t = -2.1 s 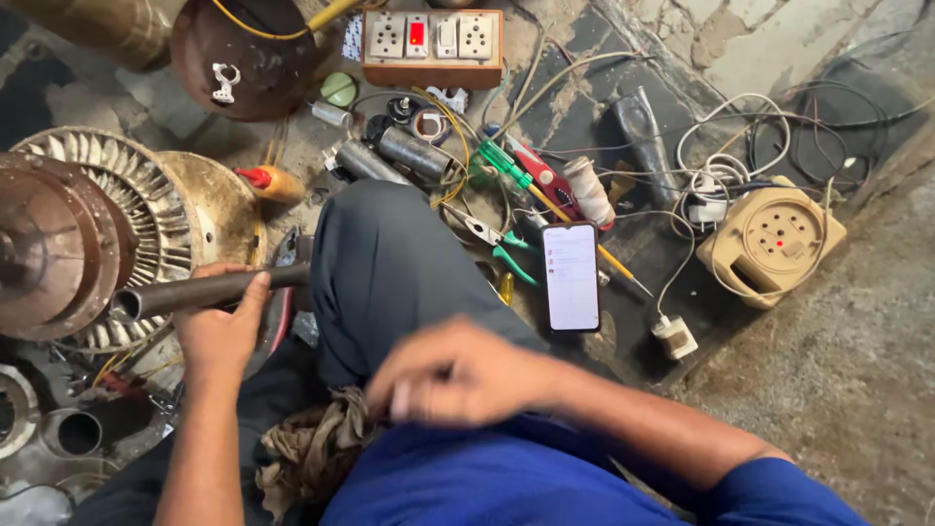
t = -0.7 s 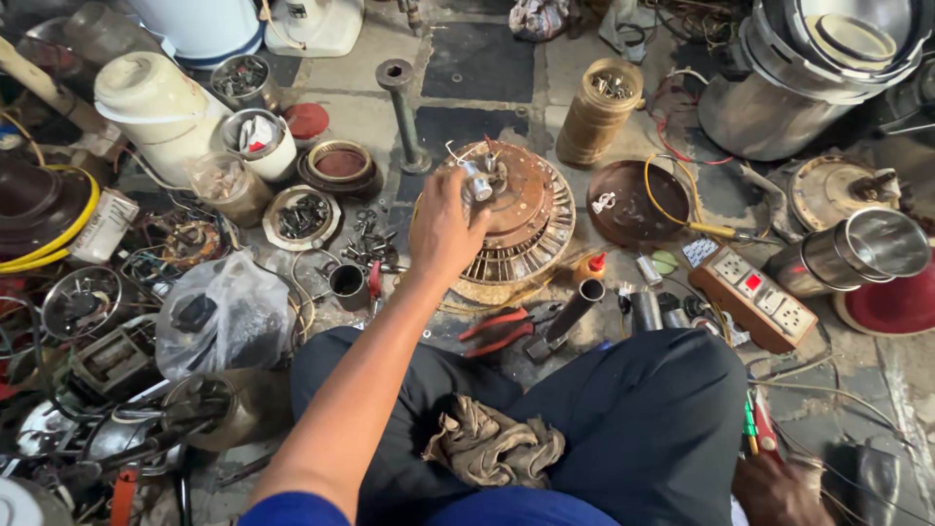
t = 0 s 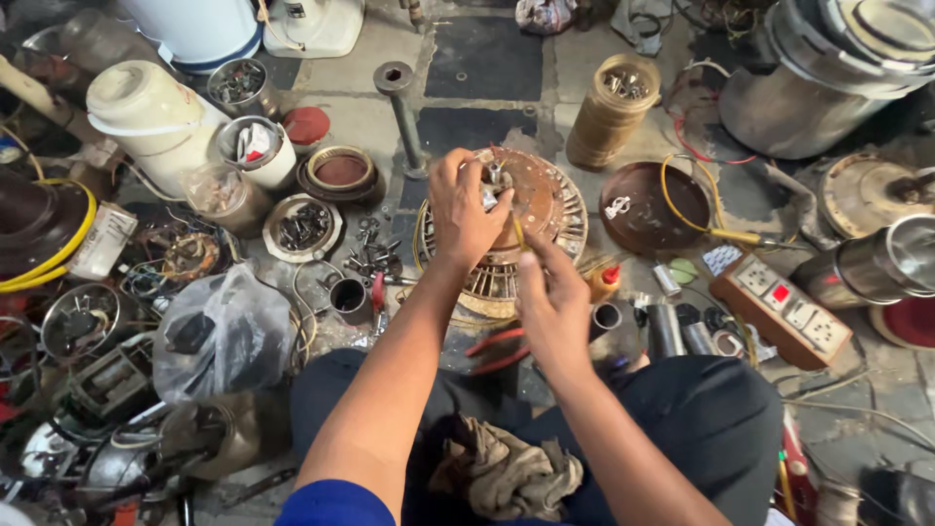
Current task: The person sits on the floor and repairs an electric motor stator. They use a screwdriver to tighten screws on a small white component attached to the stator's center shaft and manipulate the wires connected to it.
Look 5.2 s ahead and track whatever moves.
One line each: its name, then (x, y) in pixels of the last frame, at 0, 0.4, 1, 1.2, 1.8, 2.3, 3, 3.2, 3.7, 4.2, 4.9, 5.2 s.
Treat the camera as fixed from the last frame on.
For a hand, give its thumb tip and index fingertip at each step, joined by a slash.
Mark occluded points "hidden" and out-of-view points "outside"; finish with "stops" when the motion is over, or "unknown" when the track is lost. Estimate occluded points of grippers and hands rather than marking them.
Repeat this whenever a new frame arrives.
small yellow screwdriver: (522, 243) (532, 238) (535, 235) (536, 231) (541, 220) (546, 231) (542, 243) (540, 219) (526, 246) (620, 246) (543, 234) (561, 241)
left hand: (507, 194)/(483, 166) (516, 198)/(491, 173) (520, 196)/(499, 172) (522, 196)/(500, 172) (520, 198)/(501, 168) (528, 201)/(506, 160) (526, 195)/(504, 158) (521, 198)/(504, 156) (505, 209)/(491, 157) (494, 218)/(481, 184) (483, 186)/(493, 154) (506, 189)/(510, 160)
right hand: (534, 262)/(537, 238) (525, 244)/(526, 217) (532, 232)/(526, 223) (535, 226)/(530, 227) (532, 216)/(535, 221) (537, 219)/(535, 227) (540, 216)/(529, 229) (534, 221)/(536, 223) (522, 271)/(526, 253) (622, 252)/(615, 245) (526, 238)/(539, 201) (533, 234)/(545, 226)

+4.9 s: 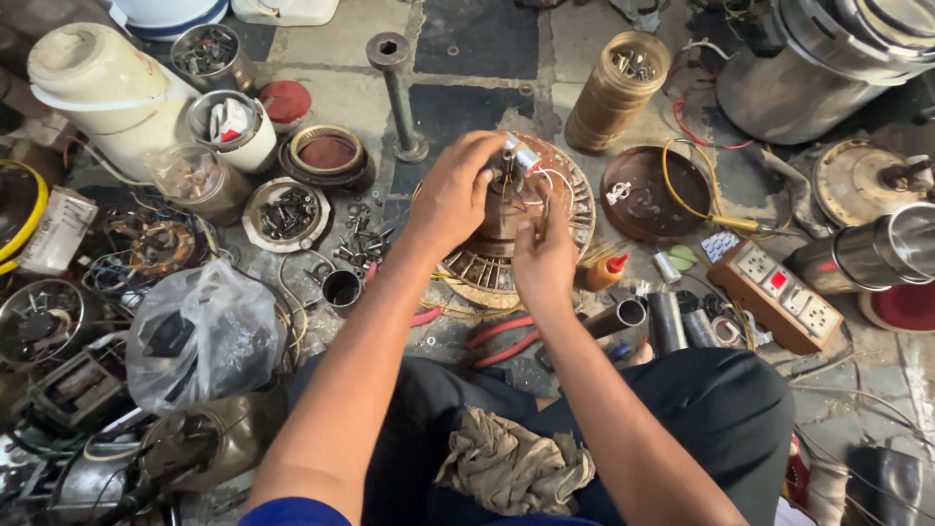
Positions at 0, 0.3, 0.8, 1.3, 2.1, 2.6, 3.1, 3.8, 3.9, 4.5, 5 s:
small yellow screwdriver: (544, 222) (560, 229) (594, 211) (573, 193) (577, 197) (582, 184) (571, 189) (568, 188) (570, 188) (577, 182) (557, 225)
left hand: (486, 172)/(498, 137) (508, 175)/(514, 144) (515, 170)/(509, 143) (554, 139)/(552, 132) (527, 136)/(519, 135) (531, 167)/(539, 158) (531, 170)/(529, 163) (531, 150)/(533, 151) (533, 156)/(533, 157) (535, 171)/(542, 163) (531, 172)/(537, 166)
right hand: (528, 226)/(542, 188) (534, 223)/(546, 214) (571, 194)/(574, 181) (545, 178)/(550, 172) (549, 181)/(553, 181) (550, 169)/(559, 165) (544, 178)/(547, 170) (543, 173)/(550, 168) (546, 173)/(551, 167) (544, 172)/(549, 175) (552, 180)/(548, 187)

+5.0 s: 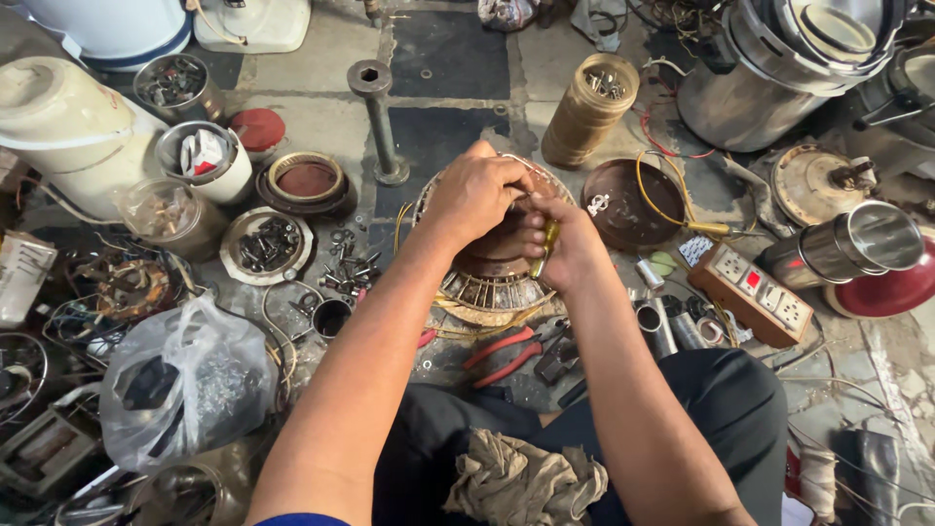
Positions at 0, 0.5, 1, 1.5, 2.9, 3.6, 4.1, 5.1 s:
small yellow screwdriver: (548, 241) (548, 227) (550, 246) (552, 216) hidden (579, 197) (565, 195) (559, 202)
round motor stator with capacitor and wires: (494, 238) (491, 233) (490, 236) (490, 236) (501, 228) (517, 226) (509, 229) (507, 229)
left hand: (522, 192)/(528, 186) (523, 192)/(526, 184) (527, 191)/(523, 182) (524, 192)/(526, 181) (497, 196)/(483, 160) (515, 201)/(543, 188) (515, 169)/(549, 153) (509, 179)/(507, 181)
right hand: (540, 197)/(537, 205) (536, 211)/(542, 192) (542, 204)/(533, 206) (538, 200)/(543, 195) (631, 228)/(626, 212) (557, 195)/(561, 196) (535, 195)/(534, 193) (528, 197)/(531, 188)

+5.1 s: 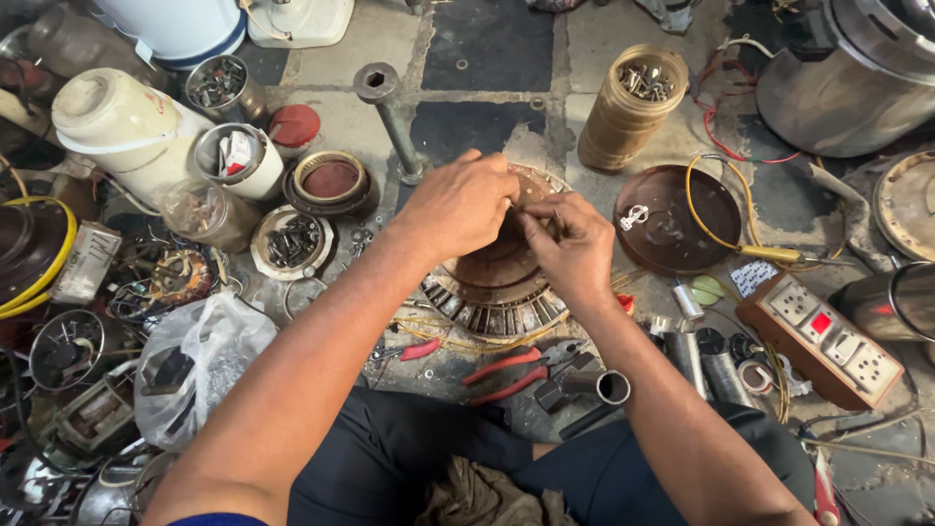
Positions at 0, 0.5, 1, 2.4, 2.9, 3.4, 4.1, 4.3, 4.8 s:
small yellow screwdriver: (560, 226) (566, 206) (568, 224) hidden hidden hidden hidden hidden (553, 214)
left hand: (501, 201)/(501, 202) (504, 210)/(502, 204) (504, 222)/(509, 209) (507, 221)/(510, 206) (502, 222)/(509, 204) (504, 221)/(510, 206) (501, 226)/(511, 205) (506, 218)/(514, 169) (503, 231)/(471, 177)
right hand: (525, 219)/(529, 210) (521, 216)/(530, 215) (531, 217)/(533, 212) (532, 220)/(537, 206) (530, 230)/(532, 214) (536, 237)/(540, 215) (530, 235)/(529, 214) (531, 228)/(534, 210) (537, 215)/(545, 226)

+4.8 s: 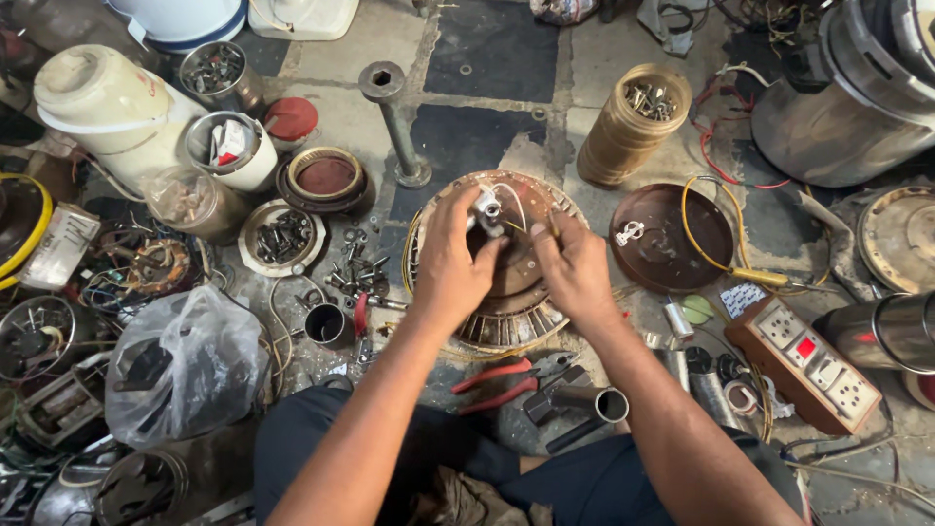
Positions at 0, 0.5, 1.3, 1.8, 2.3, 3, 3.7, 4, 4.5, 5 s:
hammer with metal pipe handle: (580, 399) (580, 399) (580, 399) (580, 399) (580, 399) (580, 399) (533, 399) (389, 363) (333, 161) (343, 172)
small yellow screwdriver: (554, 226) (565, 226) hidden hidden hidden (745, 228) (556, 379) (354, 380) (530, 449) (546, 447)
left hand: (503, 240)/(475, 185) (503, 265)/(476, 237) (489, 249)/(486, 245) (483, 246)/(473, 180) (489, 243)/(477, 181) (506, 238)/(483, 183) (532, 438)/(517, 390) (404, 373)/(385, 340) (359, 159)/(318, 149) (370, 161)/(348, 159)
right hand: (538, 227)/(544, 237) (522, 233)/(526, 238) (503, 250)/(500, 225) (505, 243)/(505, 230) (504, 238)/(504, 226) (717, 256)/(767, 192) (499, 409)/(520, 380) (277, 429)/(304, 368) (501, 450)/(503, 434) (526, 444)/(528, 440)

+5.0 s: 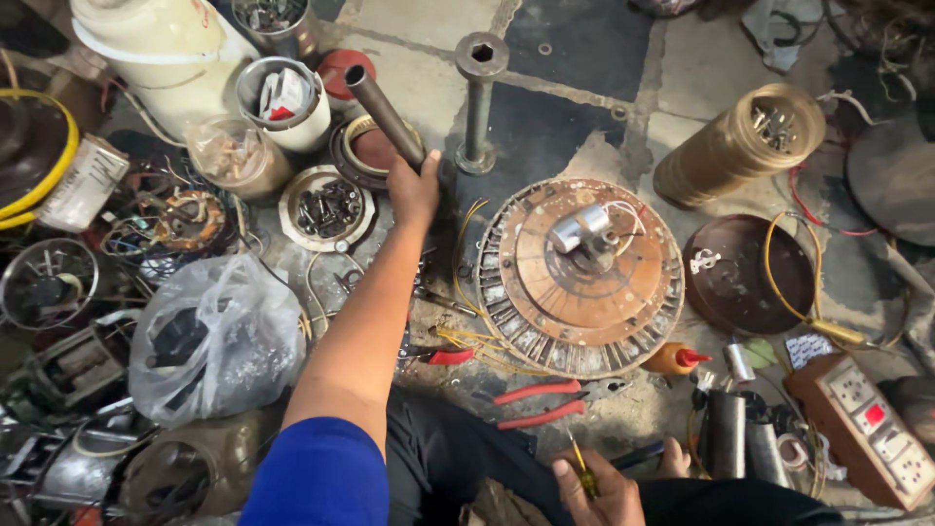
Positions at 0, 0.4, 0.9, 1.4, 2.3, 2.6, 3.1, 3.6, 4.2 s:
hammer with metal pipe handle: (405, 146) (426, 139) (438, 158) stops
small yellow screwdriver: (583, 470) (577, 459) (662, 416) (617, 300) (614, 295) (620, 294) (620, 296) (639, 315) (627, 254)
left hand: (440, 140)/(414, 133) (445, 96)/(410, 79) (591, 280)/(584, 204) (605, 250)/(580, 191) (603, 252)/(581, 199) (605, 256)/(586, 201) (604, 255)/(583, 201) (607, 262)/(580, 202) (591, 262)/(590, 204)
right hand: (563, 465)/(562, 460) (568, 465)/(562, 449) (643, 427)/(652, 385) (617, 314)/(619, 284) (618, 306)/(621, 286) (626, 307)/(629, 291) (631, 310)/(633, 294) (632, 316)/(648, 297) (603, 260)/(602, 239)

